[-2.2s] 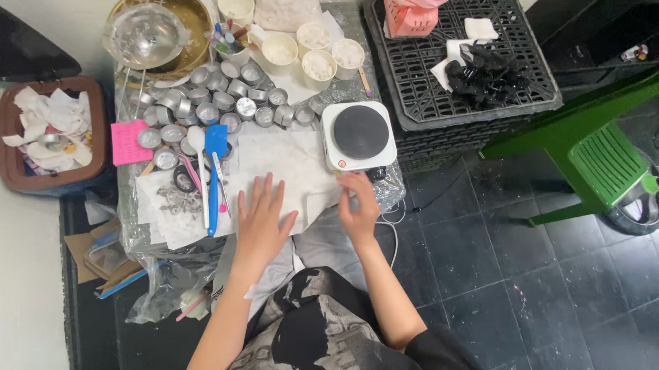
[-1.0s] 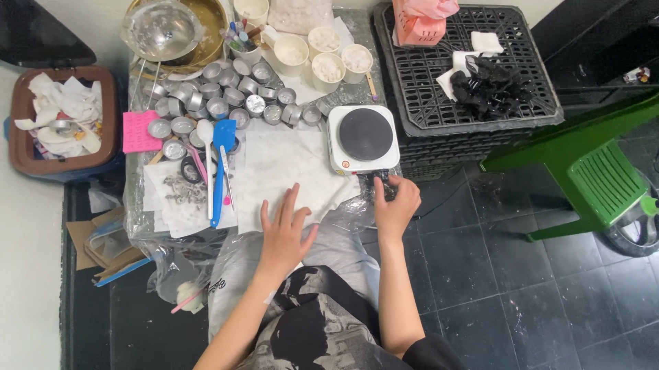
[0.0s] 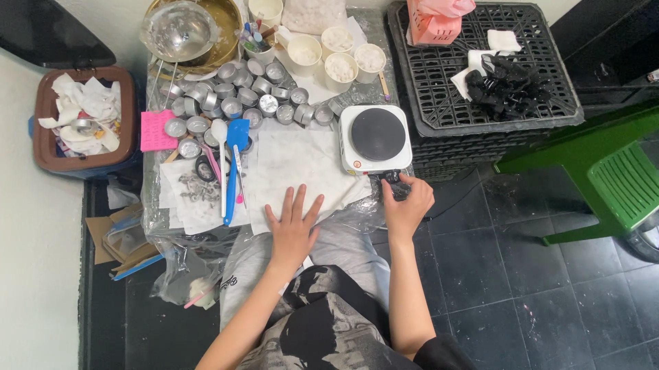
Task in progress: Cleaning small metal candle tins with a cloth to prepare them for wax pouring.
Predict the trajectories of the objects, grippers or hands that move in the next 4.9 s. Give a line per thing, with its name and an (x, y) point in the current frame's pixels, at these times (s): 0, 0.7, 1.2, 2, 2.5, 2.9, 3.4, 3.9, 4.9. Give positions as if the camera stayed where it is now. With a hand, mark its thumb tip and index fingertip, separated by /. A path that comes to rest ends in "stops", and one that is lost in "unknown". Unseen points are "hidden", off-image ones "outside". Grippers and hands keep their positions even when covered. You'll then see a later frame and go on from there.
steel melting pot with wire handle: (179, 31) (179, 31) (179, 31) (179, 31) (190, 24) (228, 41) (320, 171) (315, 175) (276, 157)
left hand: (318, 229)/(322, 196) (316, 230)/(321, 202) (311, 224)/(304, 198) (202, 132)/(167, 104) (195, 73)/(176, 63) (244, 130)/(228, 118) (292, 240)/(284, 225) (290, 242)/(284, 229) (274, 241)/(267, 226)
right hand: (383, 183)/(402, 178) (295, 170)/(299, 154) (315, 198)/(311, 179) (333, 183)/(339, 171) (335, 180)/(335, 172) (335, 179)/(344, 158) (355, 165)/(328, 155) (335, 176)/(310, 173) (358, 174)/(350, 169)

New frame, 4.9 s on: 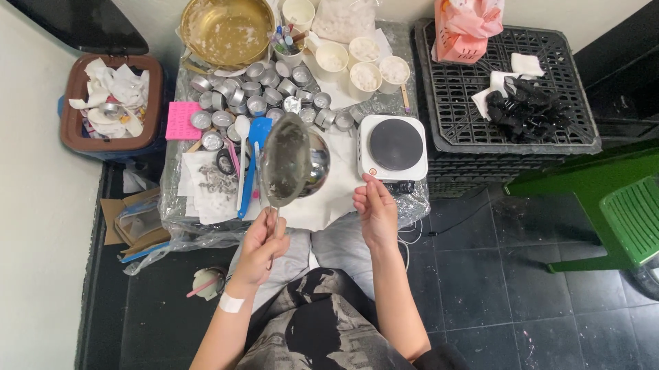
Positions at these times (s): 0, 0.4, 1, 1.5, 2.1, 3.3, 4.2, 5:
steel melting pot with wire handle: (295, 160) (303, 167) (309, 174) (307, 171) (313, 162) (498, 98) (505, 110) (339, 186)
folded white wiping cloth: (483, 102) (483, 102) (483, 102) (483, 102) (483, 102) (500, 93) (538, 125) (367, 158)
left hand: (284, 243)/(278, 227) (276, 249)/(269, 232) (289, 249)/(288, 236) (287, 243)/(294, 229) (293, 234)/(307, 212) (446, 150)/(456, 150) (438, 163)/(452, 161) (315, 234)/(327, 243)
right hand: (371, 184)/(364, 178) (327, 191)/(335, 162) (326, 184)/(328, 176) (334, 180)/(336, 174) (339, 183)/(341, 155) (484, 111)/(498, 92) (555, 134)/(554, 123) (373, 171)/(364, 158)

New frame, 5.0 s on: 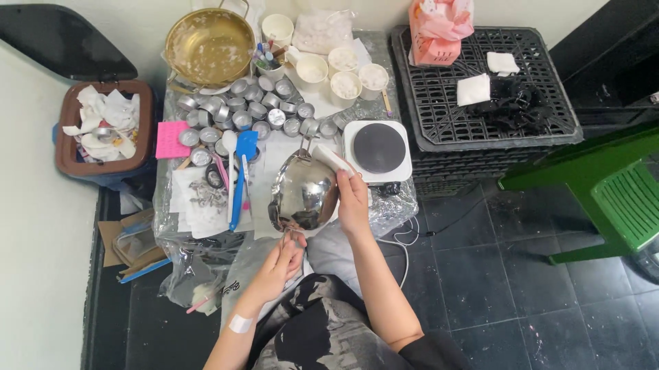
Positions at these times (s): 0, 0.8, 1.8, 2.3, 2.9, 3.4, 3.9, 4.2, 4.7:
steel melting pot with wire handle: (305, 191) (279, 187) (267, 179) (260, 177) (259, 171) (253, 172) (254, 171) (268, 178) (285, 181)
folded white wiping cloth: (332, 159) (317, 180) (313, 182) (303, 189) (304, 195) (304, 195) (306, 196) (329, 154) (291, 160)
left hand: (290, 241)/(305, 247) (271, 235)/(282, 246) (265, 226)/(280, 237) (263, 224)/(279, 236) (264, 219)/(282, 230) (258, 218)/(279, 229) (257, 217)/(277, 230) (266, 225)/(281, 238) (275, 228)/(280, 235)
right hand: (341, 171)/(332, 160) (313, 179)/(312, 170) (299, 183)/(302, 178) (288, 197)/(291, 171) (290, 195)/(292, 181) (292, 187)/(294, 183) (312, 174)/(307, 165) (326, 155)/(351, 126) (307, 175)/(287, 153)

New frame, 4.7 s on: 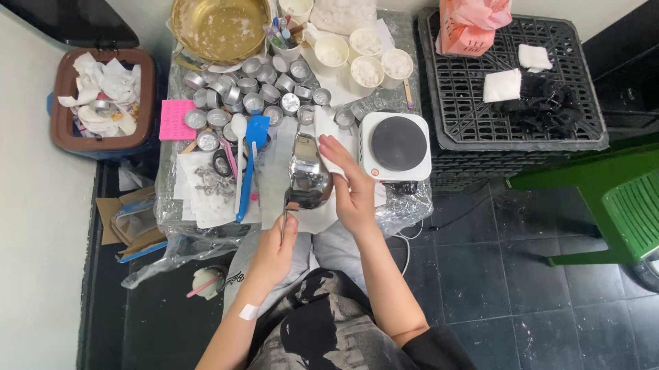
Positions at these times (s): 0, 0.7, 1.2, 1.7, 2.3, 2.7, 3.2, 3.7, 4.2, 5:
steel melting pot with wire handle: (308, 173) (312, 169) (296, 148) (298, 142) (287, 153) (281, 150) (298, 161) (291, 155) (298, 183) (291, 168)
folded white wiping cloth: (328, 156) (339, 139) (321, 125) (360, 123) (316, 137) (338, 163) (367, 156) (372, 141) (356, 149) (329, 183)
left hand: (292, 221)/(295, 228) (293, 219)/(296, 221) (286, 198)/(279, 204) (281, 192)/(277, 199) (280, 203)/(273, 207) (273, 200)/(271, 207) (299, 228)/(300, 222) (305, 224)/(297, 220) (297, 225)/(292, 226) (304, 219)/(298, 217)
right hand: (338, 172)/(322, 147) (358, 144)/(346, 135) (328, 154)/(328, 125) (384, 126)/(385, 119) (323, 159)/(330, 162) (339, 167)/(340, 162) (376, 143)/(383, 133) (389, 127)/(402, 118) (351, 152)/(352, 140) (335, 188)/(331, 171)

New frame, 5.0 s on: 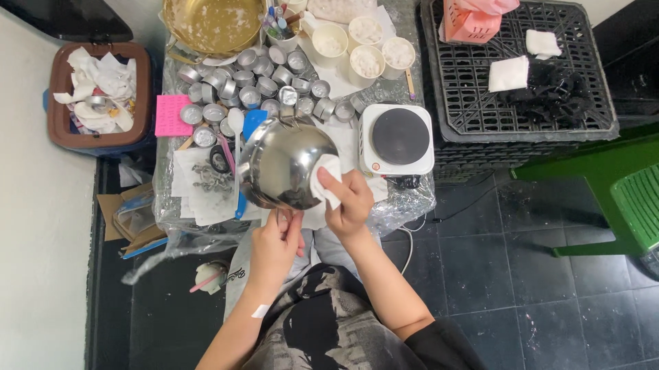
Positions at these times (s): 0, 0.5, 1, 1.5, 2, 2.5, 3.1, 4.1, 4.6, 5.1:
steel melting pot with wire handle: (288, 163) (277, 155) (293, 170) (271, 153) (276, 138) (316, 140) (293, 142) (294, 151) (288, 149) (410, 121)
folded white wiping cloth: (326, 179) (350, 154) (335, 145) (319, 140) (319, 166) (310, 191) (357, 191) (325, 216) (335, 224) (325, 209)
left hand: (302, 215)/(296, 213) (282, 213)/(283, 223) (288, 224)/(283, 237) (282, 209)/(282, 217) (285, 196)/(296, 206) (296, 199)/(293, 198) (290, 209)/(273, 212) (300, 217)/(280, 222) (302, 216)/(286, 217) (403, 191)/(394, 179)
right hand: (333, 184)/(328, 167) (358, 139)/(345, 133) (340, 153)/(331, 138) (321, 144)/(317, 134) (319, 169)/(319, 159) (313, 192)/(311, 182) (367, 173)/(353, 168) (338, 189)/(328, 187) (332, 207)/(319, 207) (345, 212)/(346, 198)

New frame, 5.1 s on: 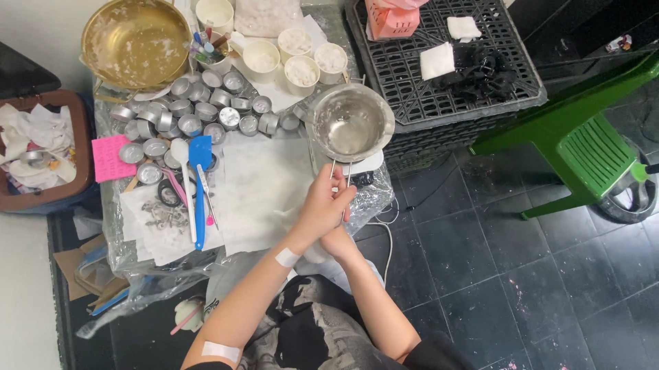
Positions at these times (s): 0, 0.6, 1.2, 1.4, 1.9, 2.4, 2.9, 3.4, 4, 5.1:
folded white wiping cloth: (291, 221) (282, 231) (282, 234) (308, 236) (245, 251) (258, 270) (236, 276) (230, 277) stops
left hand: (356, 191)/(345, 181) (377, 192)/(366, 184) (336, 206)/(331, 187) (290, 228)/(280, 201) (221, 239)/(222, 228) (254, 239)/(259, 234) (237, 243)/(240, 236) (228, 244)/(232, 237) stops
right hand: (311, 221)/(311, 206) (312, 211)/(319, 205) (319, 216)/(315, 208) (316, 208)/(312, 208) (367, 196)/(345, 199) (280, 210)/(273, 195) (279, 206)/(270, 188) (264, 192)/(267, 188) (259, 200)/(256, 194) (284, 199)/(284, 194)

